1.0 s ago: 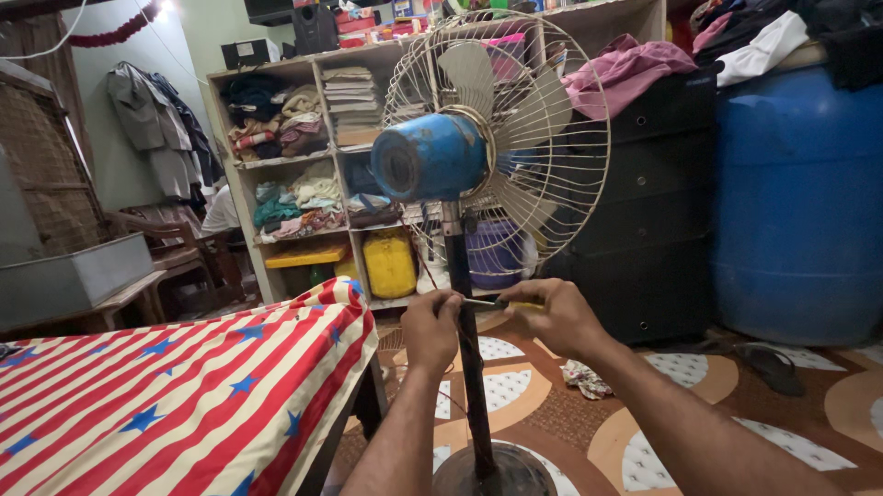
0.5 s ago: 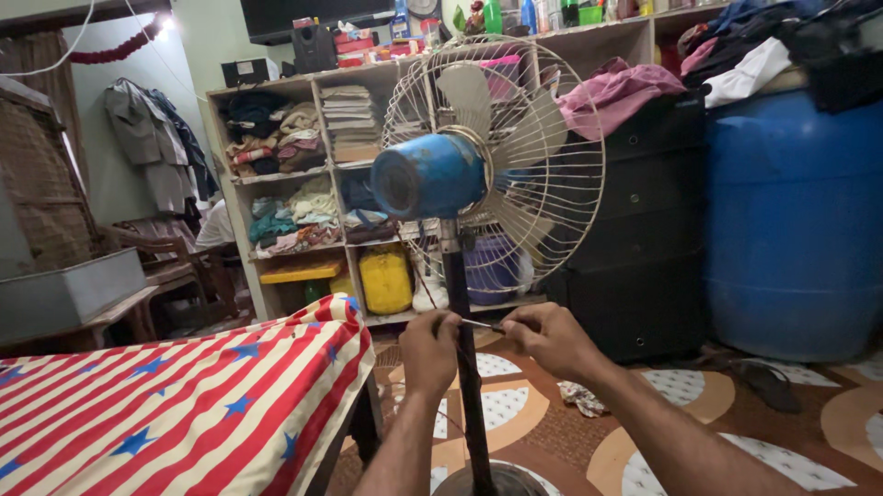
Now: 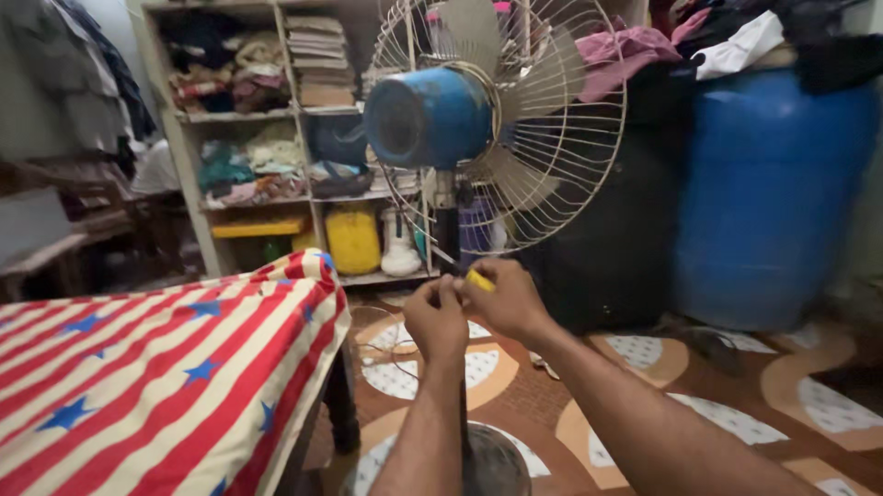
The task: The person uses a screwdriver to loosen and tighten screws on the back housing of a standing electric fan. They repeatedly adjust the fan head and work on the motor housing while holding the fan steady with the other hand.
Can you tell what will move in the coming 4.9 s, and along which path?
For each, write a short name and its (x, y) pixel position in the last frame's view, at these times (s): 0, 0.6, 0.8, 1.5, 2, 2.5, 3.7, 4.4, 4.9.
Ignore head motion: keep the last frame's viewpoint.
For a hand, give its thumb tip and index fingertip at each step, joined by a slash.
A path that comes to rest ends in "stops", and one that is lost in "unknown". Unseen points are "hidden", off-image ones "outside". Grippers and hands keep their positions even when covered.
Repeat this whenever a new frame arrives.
yellow-handled screwdriver: (466, 271) (469, 271) (472, 255) (526, 240) (508, 215) (472, 175) (501, 142) (514, 122) (495, 108)
left hand: (448, 277)/(453, 289) (446, 273)/(451, 284) (448, 256)/(453, 274) (509, 235)/(505, 251) (489, 217)/(492, 233) (450, 184)/(448, 192) (464, 103)/(458, 69) (469, 103)/(427, 60) (470, 97)/(427, 62)
right hand: (461, 282)/(466, 283) (458, 279)/(461, 286) (461, 263)/(461, 274) (516, 244)/(509, 251) (499, 223)/(497, 231) (459, 186)/(457, 191) (478, 140)/(473, 144) (490, 126)/(488, 128) (482, 114)/(484, 111)

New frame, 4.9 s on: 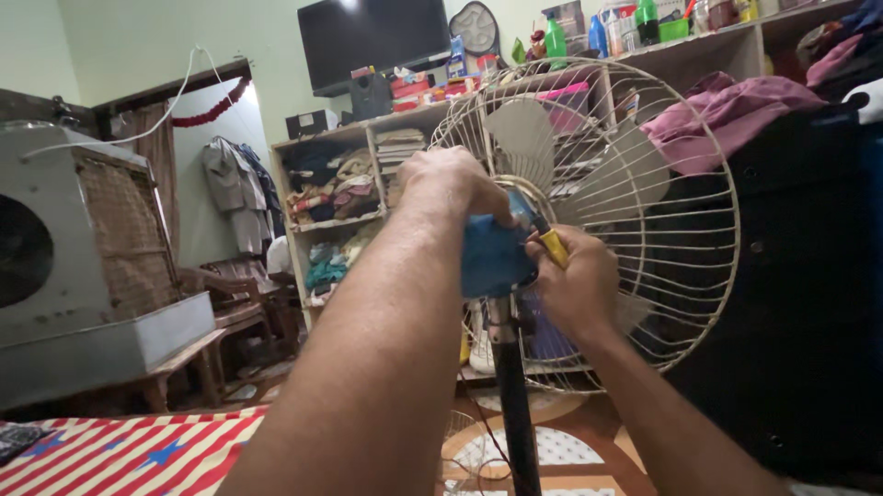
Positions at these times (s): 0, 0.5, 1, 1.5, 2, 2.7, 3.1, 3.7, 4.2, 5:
yellow-handled screwdriver: (545, 233) (541, 226) (533, 229) (528, 225) (528, 228) (516, 228) (503, 229) (503, 236) (511, 229) (516, 223)
standing fan with blue motor housing: (524, 245) (517, 239) (508, 243) stops
left hand: (509, 228)/(461, 191) (489, 287)/(450, 209) (453, 293)/(446, 192) (458, 290)/(454, 192) (465, 292)/(450, 202) (467, 292)/(448, 205) (472, 295)/(440, 197) (480, 255)/(450, 192) (454, 199)/(463, 190) (456, 195)/(459, 187)
right hand: (530, 242)/(533, 237) (528, 237)/(535, 234) (523, 240)/(524, 238) (520, 239)/(521, 235) (520, 239)/(524, 232) (519, 241)/(518, 233) (519, 244)/(512, 239) (510, 245)/(515, 244) (501, 236)/(517, 249) (501, 228)/(510, 258)

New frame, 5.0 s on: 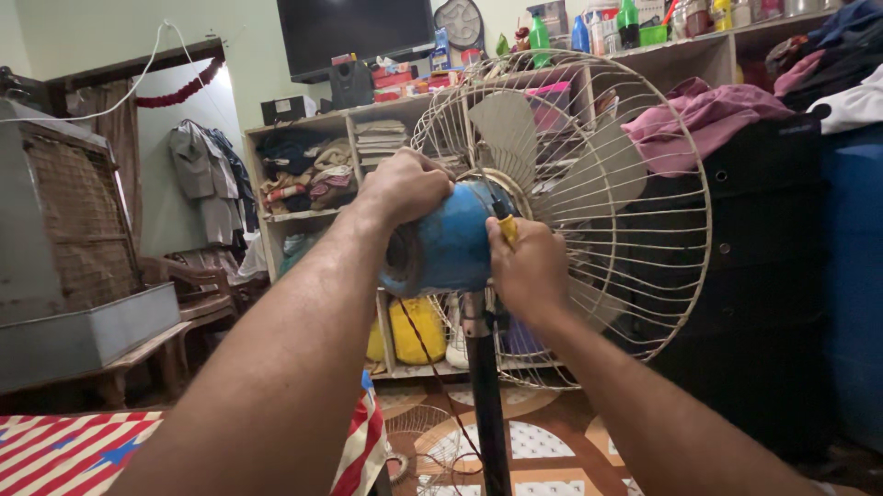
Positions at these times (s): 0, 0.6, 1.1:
right hand: (489, 220)/(497, 251) (488, 221)/(507, 233) (473, 209)/(503, 238)

